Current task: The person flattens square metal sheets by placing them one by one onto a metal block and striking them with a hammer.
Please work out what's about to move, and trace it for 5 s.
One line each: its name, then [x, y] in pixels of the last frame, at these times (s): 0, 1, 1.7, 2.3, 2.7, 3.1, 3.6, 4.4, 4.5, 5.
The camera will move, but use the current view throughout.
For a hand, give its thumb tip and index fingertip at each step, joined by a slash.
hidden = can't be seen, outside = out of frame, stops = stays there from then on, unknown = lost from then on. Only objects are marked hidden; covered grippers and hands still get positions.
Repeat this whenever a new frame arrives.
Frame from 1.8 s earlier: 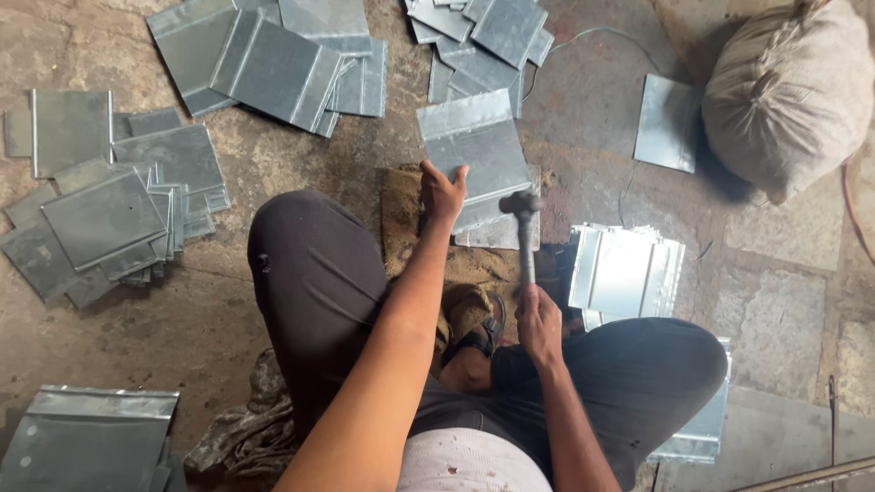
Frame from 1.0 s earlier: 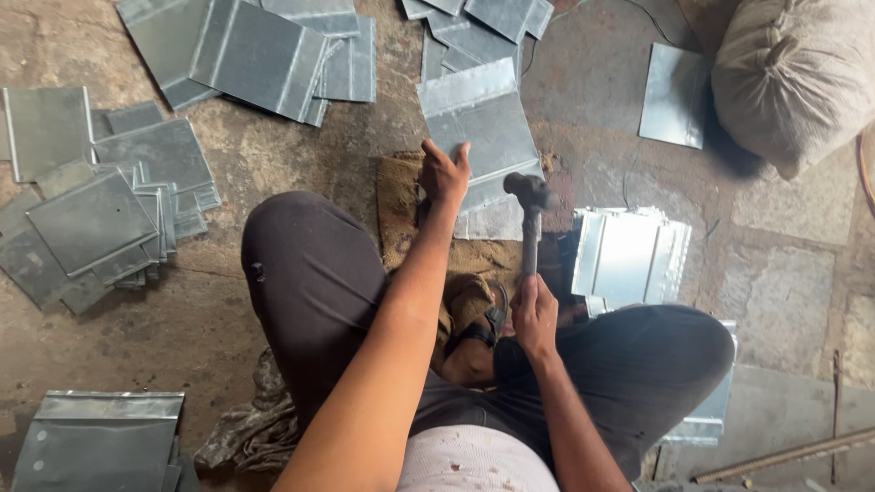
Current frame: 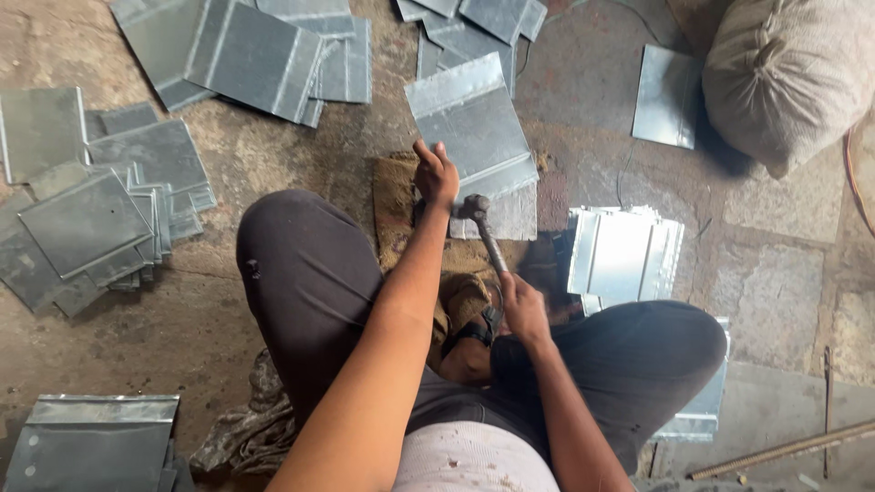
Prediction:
hammer: [488, 243] [544, 257] [523, 251] [512, 243] [729, 434] [654, 220] [515, 245] [570, 215] [714, 219] [515, 221]
square ridged metal sheet: [472, 130] [456, 197] [447, 166] [450, 162] stops
left hand: [439, 143]/[422, 137] [440, 211]/[413, 203] [416, 160]/[386, 149] [423, 160]/[381, 137] [421, 158]/[390, 142] stops
right hand: [506, 271]/[505, 288] [526, 285]/[522, 293] [525, 287]/[510, 301] [515, 281]/[508, 304] [665, 373]/[629, 327] [626, 288]/[591, 302] [524, 284]/[512, 303] [568, 279]/[549, 294] [663, 293]/[632, 282] [530, 272]/[516, 288]

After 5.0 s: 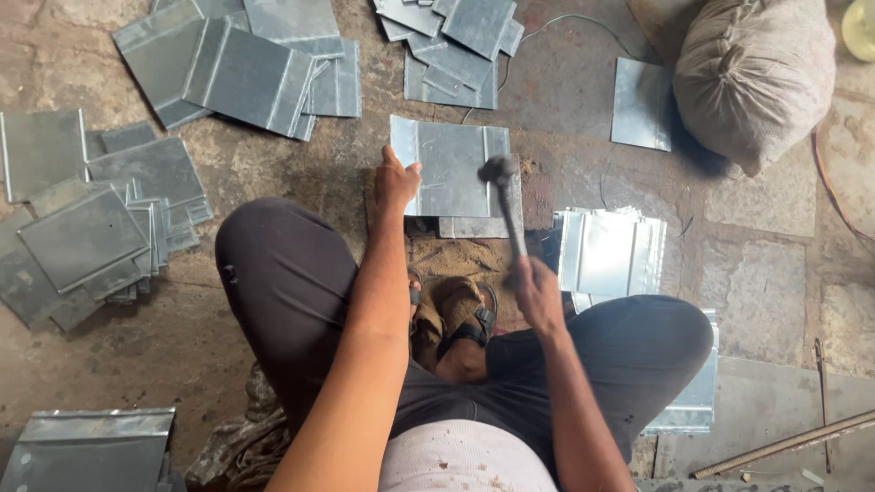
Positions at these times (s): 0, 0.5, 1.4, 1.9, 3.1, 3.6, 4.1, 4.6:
hammer: [509, 213] [568, 230] [553, 176] [523, 217] [760, 274] [751, 183] [536, 193] [516, 208]
square ridged metal sheet: [451, 168] [458, 166] [453, 171] [454, 170] [454, 181] [455, 190] stops
left hand: [418, 164]/[391, 150] [423, 163]/[399, 153] [419, 169]/[393, 157] [419, 168]/[394, 157] [416, 177]/[392, 165] [417, 185]/[392, 167] [414, 181]/[389, 164] [419, 190]/[395, 178]
right hand: [524, 259]/[512, 276] [536, 257]/[533, 258] [561, 242]/[550, 255] [535, 253]/[533, 257] [645, 257]/[623, 243] [663, 243]/[638, 241] [544, 245]/[530, 261] [515, 249]/[512, 264]

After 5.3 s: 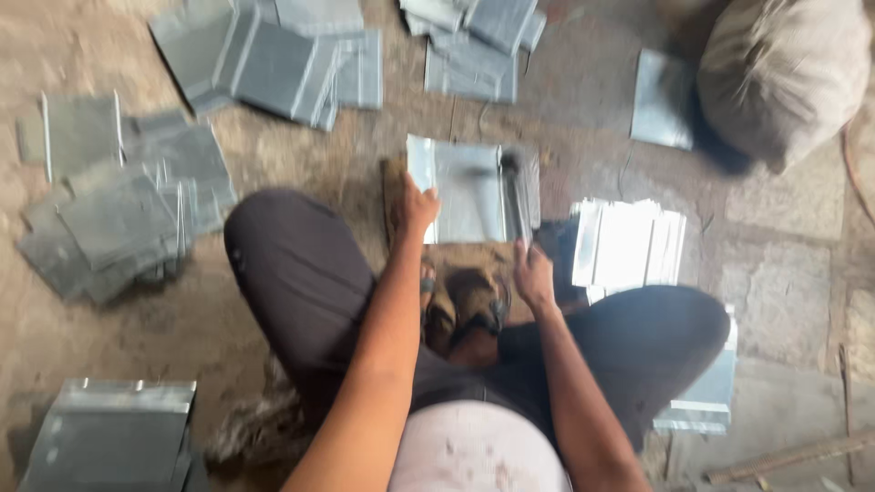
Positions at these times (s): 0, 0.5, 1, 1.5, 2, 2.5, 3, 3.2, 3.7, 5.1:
hammer: [518, 202] [694, 249] [729, 148] [529, 180] [589, 193] [634, 150] [681, 151] [736, 248] [659, 161] [529, 218]
square ridged metal sheet: [468, 191] [464, 195] [468, 196] [464, 193] [467, 196] [467, 195] [464, 178] [471, 170] [466, 174] [455, 150]
left hand: [431, 179]/[401, 159] [427, 192]/[404, 178] [428, 192]/[407, 179] [430, 189]/[408, 175] [428, 191]/[408, 181] [428, 190]/[410, 182] [426, 182]/[403, 168] [433, 168]/[404, 148] [427, 168]/[401, 152] [414, 162]/[386, 154]
right hand: [531, 231]/[526, 240] [601, 243]/[581, 228] [668, 217]/[632, 208] [529, 225]/[517, 247] [584, 221]/[563, 219] [589, 207]/[563, 212] [646, 220]/[617, 223] [632, 251]/[614, 244] [629, 240]/[596, 245] [537, 254]/[532, 272]

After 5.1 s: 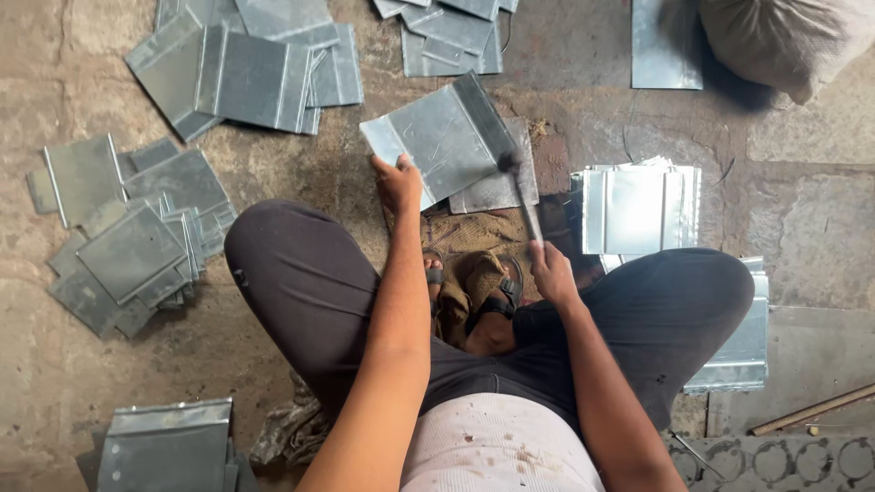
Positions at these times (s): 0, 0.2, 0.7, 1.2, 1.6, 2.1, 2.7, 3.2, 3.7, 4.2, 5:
hammer: [524, 202] [528, 202] [530, 205] [546, 208] [549, 204] [551, 203] [532, 205] [534, 194] [672, 276] [760, 274] [625, 234]
square ridged metal sheet: [442, 141] [451, 136] [434, 140] [487, 189] [489, 183] [487, 174] [469, 169] [465, 159] stops
left hand: [401, 160]/[373, 157] [408, 157]/[379, 154] [405, 173]/[383, 158] [471, 236]/[492, 216] [454, 238]/[420, 225] [488, 206]/[425, 168] [467, 158]/[467, 123] [480, 148]/[464, 118] [471, 141]/[459, 110] [469, 144]/[461, 115] [461, 146]/[459, 117]
right hand: [536, 239]/[535, 258] [536, 245]/[533, 260] [515, 256]/[518, 254] [527, 249]/[526, 239] [535, 240]/[540, 237] [544, 228]/[527, 235] [527, 245]/[530, 250] [539, 236]/[531, 257] [612, 275]/[589, 255] [674, 285]/[638, 261] [579, 247]/[561, 240]

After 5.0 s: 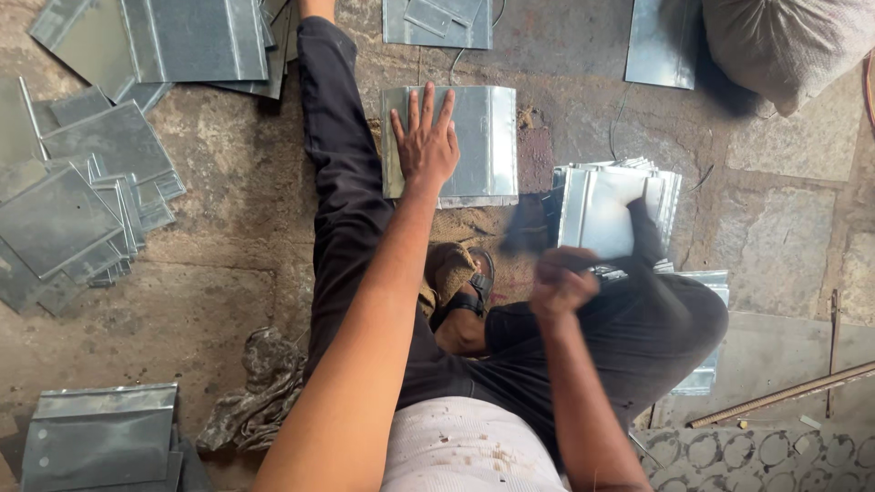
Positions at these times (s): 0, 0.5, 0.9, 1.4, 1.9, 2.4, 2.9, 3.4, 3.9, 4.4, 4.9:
hammer: [622, 262] [771, 310] [544, 185] [509, 211] [735, 294] [794, 247] [679, 118] [546, 146] [521, 153] [567, 134] [524, 146]
square ridged metal sheet: [450, 142] [453, 150] [451, 160] [452, 149] [455, 166] stops
left hand: [448, 127]/[449, 92] [457, 139]/[450, 103] [455, 135]/[447, 103] [459, 137]/[451, 106] [465, 150]/[456, 118] [466, 147]/[456, 115] [460, 153]/[450, 123] [463, 145]/[451, 116] [463, 143]/[451, 113] [459, 154]/[446, 125] [460, 139]/[447, 109]
right hand: [574, 271]/[553, 256] [693, 318]/[649, 277] [551, 236]/[535, 254] [523, 247]/[513, 265] [631, 284]/[606, 266] [700, 277]/[659, 254] [645, 195]/[608, 214] [553, 194]/[538, 219] [540, 179]/[528, 198] [553, 178]/[541, 197] [538, 189]/[532, 199]

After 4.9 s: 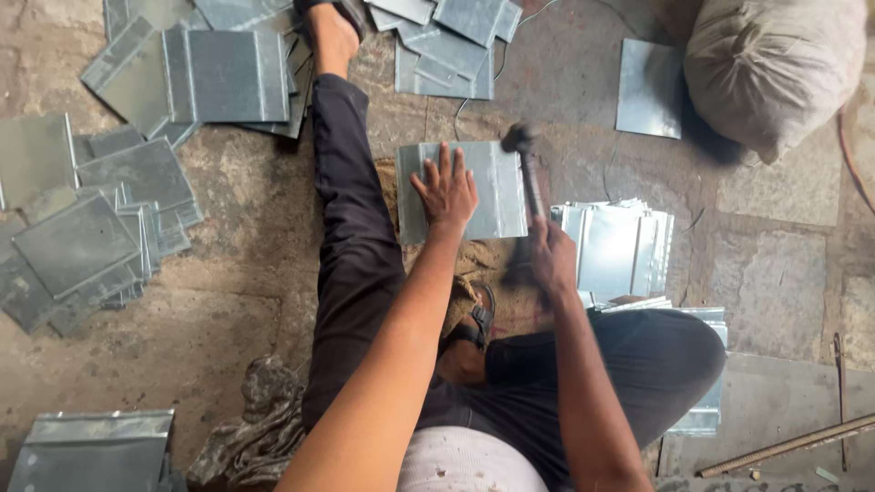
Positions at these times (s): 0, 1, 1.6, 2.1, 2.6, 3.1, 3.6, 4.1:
hammer: [528, 178] [521, 222] [554, 240] [546, 245] [545, 238] [543, 232] [547, 226] [526, 235]
square ridged metal sheet: [462, 191] [454, 165] [458, 167] [442, 140] [453, 186] [462, 174] stops
left hand: [468, 170]/[456, 143] [463, 145]/[450, 120] [470, 148]/[458, 108] [418, 113]/[394, 98] [477, 245]/[464, 251] [476, 176]/[466, 146] [475, 155]/[469, 123] [476, 155]/[472, 130]
right hand: [541, 217]/[535, 227] [527, 254]/[523, 274] [553, 272]/[538, 293] [537, 275]/[538, 291] [538, 268]/[542, 267] [541, 263]/[530, 282] [547, 276]/[530, 291] [531, 275]/[521, 292]

